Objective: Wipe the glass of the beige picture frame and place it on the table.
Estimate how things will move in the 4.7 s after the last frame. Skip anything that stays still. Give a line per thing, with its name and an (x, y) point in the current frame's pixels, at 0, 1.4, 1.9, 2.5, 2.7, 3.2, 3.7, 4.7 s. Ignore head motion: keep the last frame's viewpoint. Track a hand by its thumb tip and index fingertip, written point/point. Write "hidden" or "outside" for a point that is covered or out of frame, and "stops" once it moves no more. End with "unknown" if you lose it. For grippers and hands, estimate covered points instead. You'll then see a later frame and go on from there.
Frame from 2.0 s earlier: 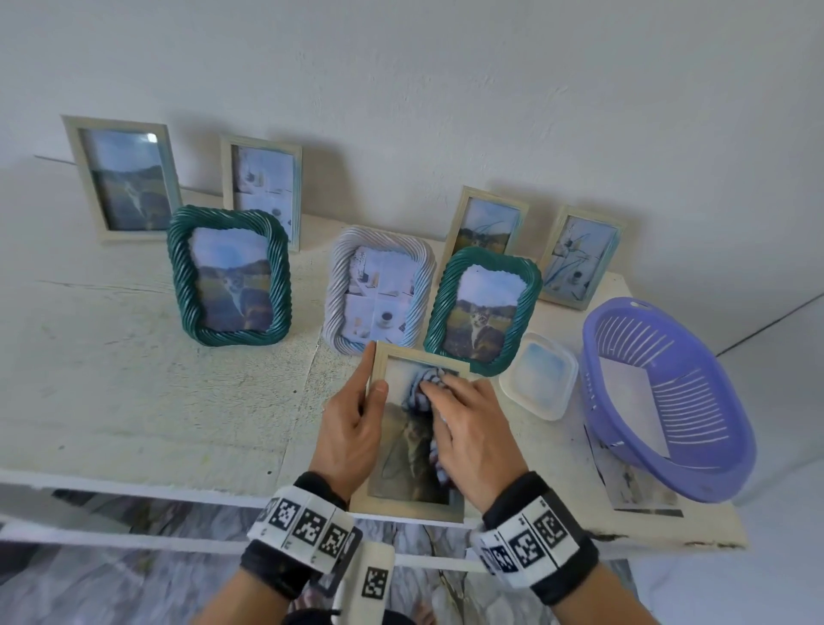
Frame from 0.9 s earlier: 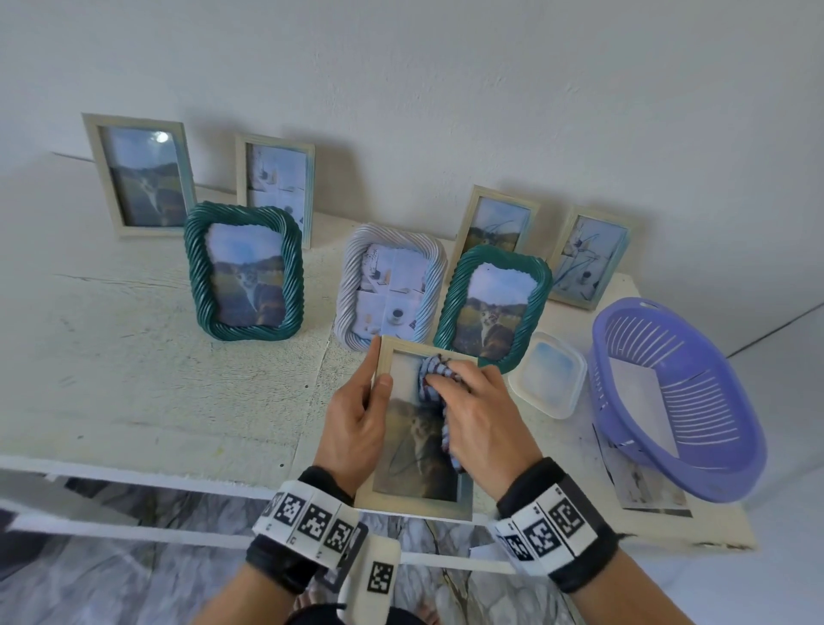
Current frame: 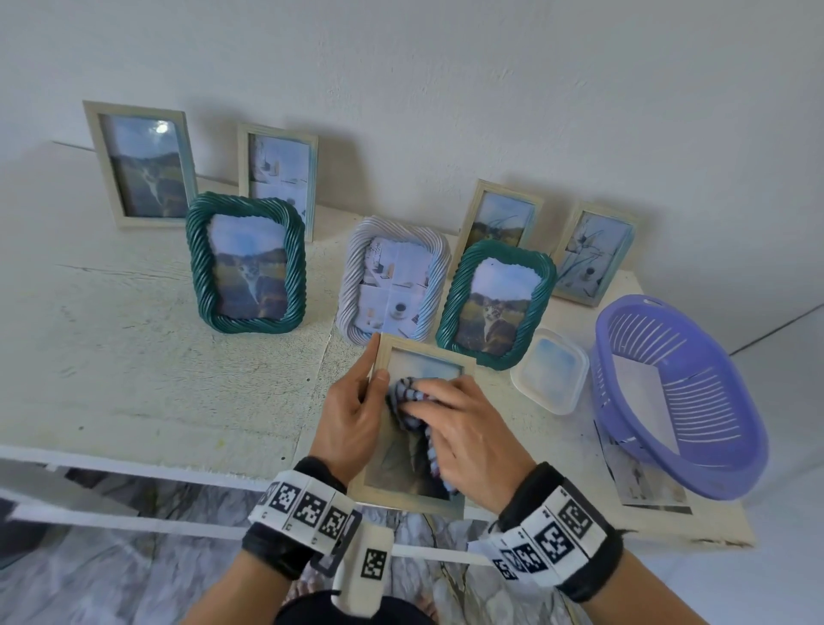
striped cloth: (412, 402) (443, 396) (439, 390) (412, 424) (430, 392) (400, 442) (419, 454) (436, 389)
right hand: (436, 428)/(410, 416) (469, 433)/(444, 414) (451, 425)/(429, 402) (434, 453)/(411, 447) (436, 431)/(415, 418) (429, 468)/(402, 478) (451, 459)/(430, 478) (461, 433)/(431, 402)

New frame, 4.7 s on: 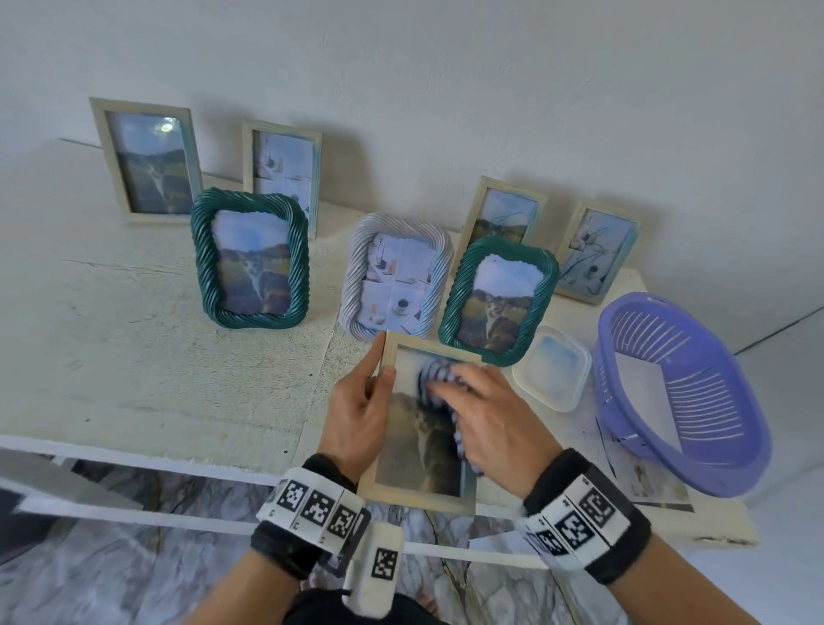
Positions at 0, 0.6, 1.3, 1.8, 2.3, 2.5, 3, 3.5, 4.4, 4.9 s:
beige picture frame: (421, 423) (419, 419) (412, 413) (408, 396) (410, 394) (412, 390) (440, 381) (405, 386) (382, 393) (431, 88)
striped cloth: (438, 384) (429, 370) (427, 454) (558, 407) (545, 350) (547, 347) (552, 365) stops
left hand: (386, 370)/(380, 332) (384, 364)/(381, 326) (379, 360)/(374, 327) (366, 347)/(361, 311) (369, 345)/(365, 308) (374, 338)/(369, 302) (456, 371)/(432, 328) (416, 361)/(428, 365) (305, 291)/(376, 338) outside/(418, 68)
right hand: (462, 429)/(432, 397) (455, 404)/(424, 379) (453, 479)/(417, 469) (565, 380)/(561, 376) (538, 363)/(541, 339) (541, 361)/(547, 340) (487, 385)/(465, 372) (412, 420)/(417, 389) (458, 370)/(409, 382) (506, 85)/(498, 60)

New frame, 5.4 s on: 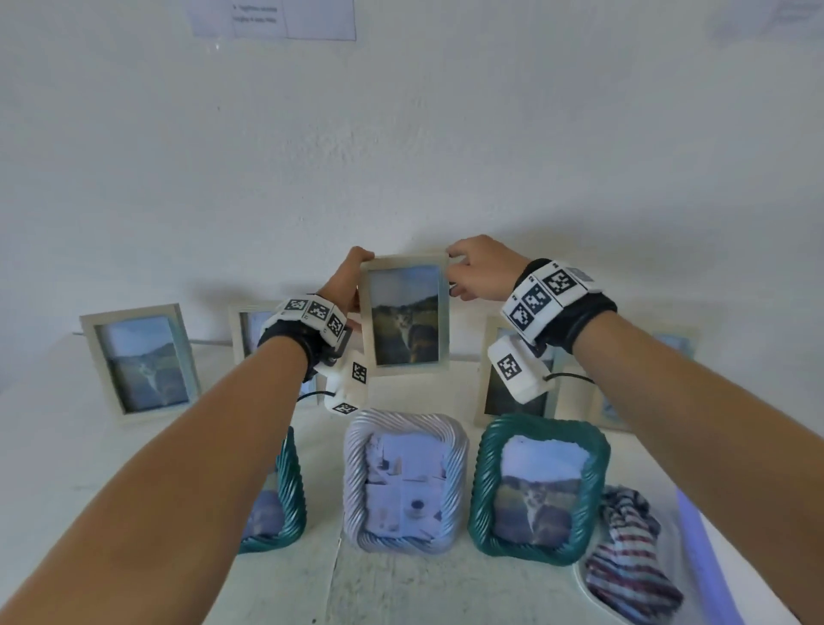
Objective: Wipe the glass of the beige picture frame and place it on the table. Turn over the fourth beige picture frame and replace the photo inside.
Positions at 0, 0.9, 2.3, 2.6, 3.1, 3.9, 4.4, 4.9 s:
beige picture frame: (404, 313) (398, 358) stops
beige picture frame with marked glass: (518, 380) (518, 380) (562, 299) (503, 495) outside outside outside outside
left hand: (376, 250)/(383, 280) (381, 276)/(375, 300) (488, 192)/(499, 199) (434, 332)/(448, 334) outside/(392, 587) outside outside outside
right hand: (449, 272)/(453, 263) (449, 310)/(454, 303) (617, 223)/(605, 231) (568, 438)/(522, 400) outside outside outside outside

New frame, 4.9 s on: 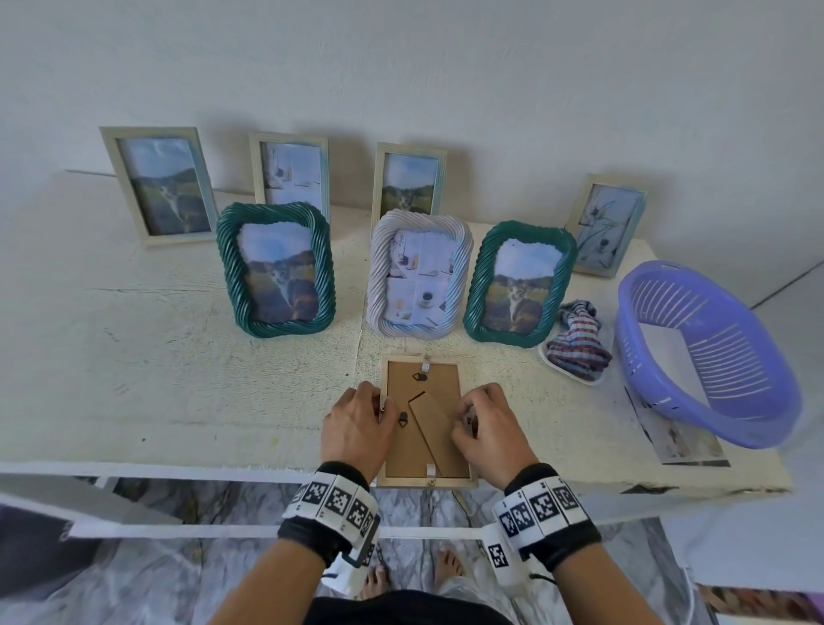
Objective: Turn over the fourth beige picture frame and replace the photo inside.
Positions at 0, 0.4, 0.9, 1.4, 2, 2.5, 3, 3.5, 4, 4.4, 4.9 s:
brown backing board with stand: (424, 420) (424, 420) (424, 422) (423, 421) (424, 420) (422, 420) (422, 420) (495, 410) (513, 418) stops
left hand: (388, 396)/(377, 406) (387, 397)/(379, 402) (389, 404)/(381, 388) (389, 404)/(382, 388) (388, 409)/(382, 382) stops
right hand: (455, 425)/(460, 414) (460, 427)/(460, 406) (419, 363)/(442, 365) (433, 356)/(445, 363) (422, 491)/(443, 478) (425, 488)/(419, 481) (415, 440)/(422, 417) (501, 429)/(499, 403) (442, 440)/(453, 389) (392, 469)/(416, 377) (396, 448)/(418, 368)

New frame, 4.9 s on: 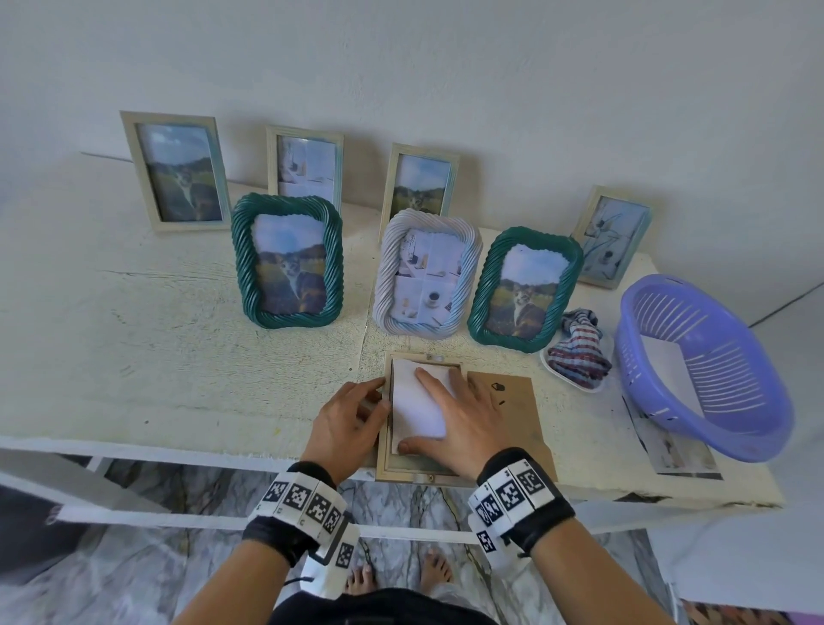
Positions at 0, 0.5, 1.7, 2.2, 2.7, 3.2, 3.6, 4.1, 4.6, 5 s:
beige picture frame with marked glass: (424, 416) (405, 435) (429, 422) stops
cat photo: (422, 407) (451, 405) (672, 497) (685, 451) stops
white-backed photo sheet: (671, 375) (671, 375) (671, 375) (671, 375) (671, 375) (681, 382) (679, 378) (776, 327) (603, 372) (472, 389)
purple plastic basket: (704, 367) (704, 367) (724, 369) (725, 364) (727, 369) (710, 370) stops
left hand: (385, 398)/(383, 377) (415, 392)/(413, 366) (668, 409)/(663, 385) (673, 407)/(670, 383) (703, 423)/(673, 389) (703, 420)/(675, 391) (701, 420)/(673, 390) (664, 366)/(655, 342) (507, 360)/(519, 354) (415, 391)/(415, 384)
right hand: (397, 443)/(421, 366) (429, 436)/(460, 362) (726, 535)/(715, 510) (730, 462)/(724, 458) (813, 373)/(811, 377) (665, 376)/(665, 348) (646, 372)/(641, 318) (753, 286)/(732, 268) (582, 325)/(577, 297) (485, 406)/(485, 375)

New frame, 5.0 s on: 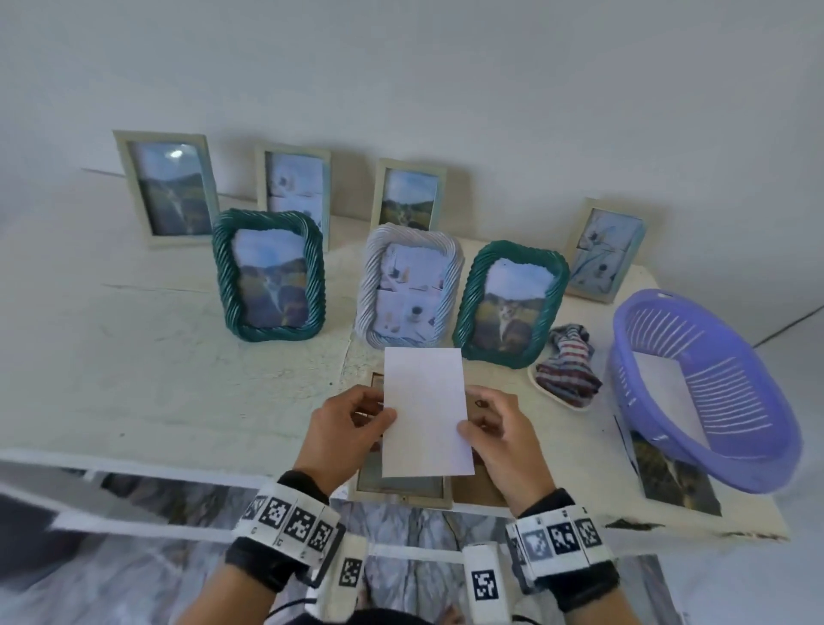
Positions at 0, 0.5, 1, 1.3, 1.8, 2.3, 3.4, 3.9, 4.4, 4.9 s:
beige picture frame with marked glass: (402, 457) (403, 434) stops
brown backing board with stand: (476, 464) (476, 464) (476, 464) (487, 444) (425, 434) (400, 435) stops
white-backed photo sheet: (426, 411) (387, 432) (368, 436) (368, 436) (368, 436) hidden hidden hidden hidden hidden
left hand: (390, 408)/(390, 401) (361, 427)/(363, 405) (359, 427)/(361, 404) (359, 428)/(361, 405) (359, 428)/(360, 406) (361, 429)/(361, 407) (362, 429)/(363, 410) (361, 430)/(364, 411) (362, 428)/(376, 420) (363, 431)/(371, 412)
right hand: (462, 425)/(463, 393) (439, 435)/(439, 416) (444, 429)/(453, 411) (489, 459)/(510, 433) (418, 442)/(443, 419) (413, 439)/(422, 419) (448, 444)/(443, 431) (441, 439)/(453, 438) (440, 437)/(456, 439) (436, 399)/(430, 365)

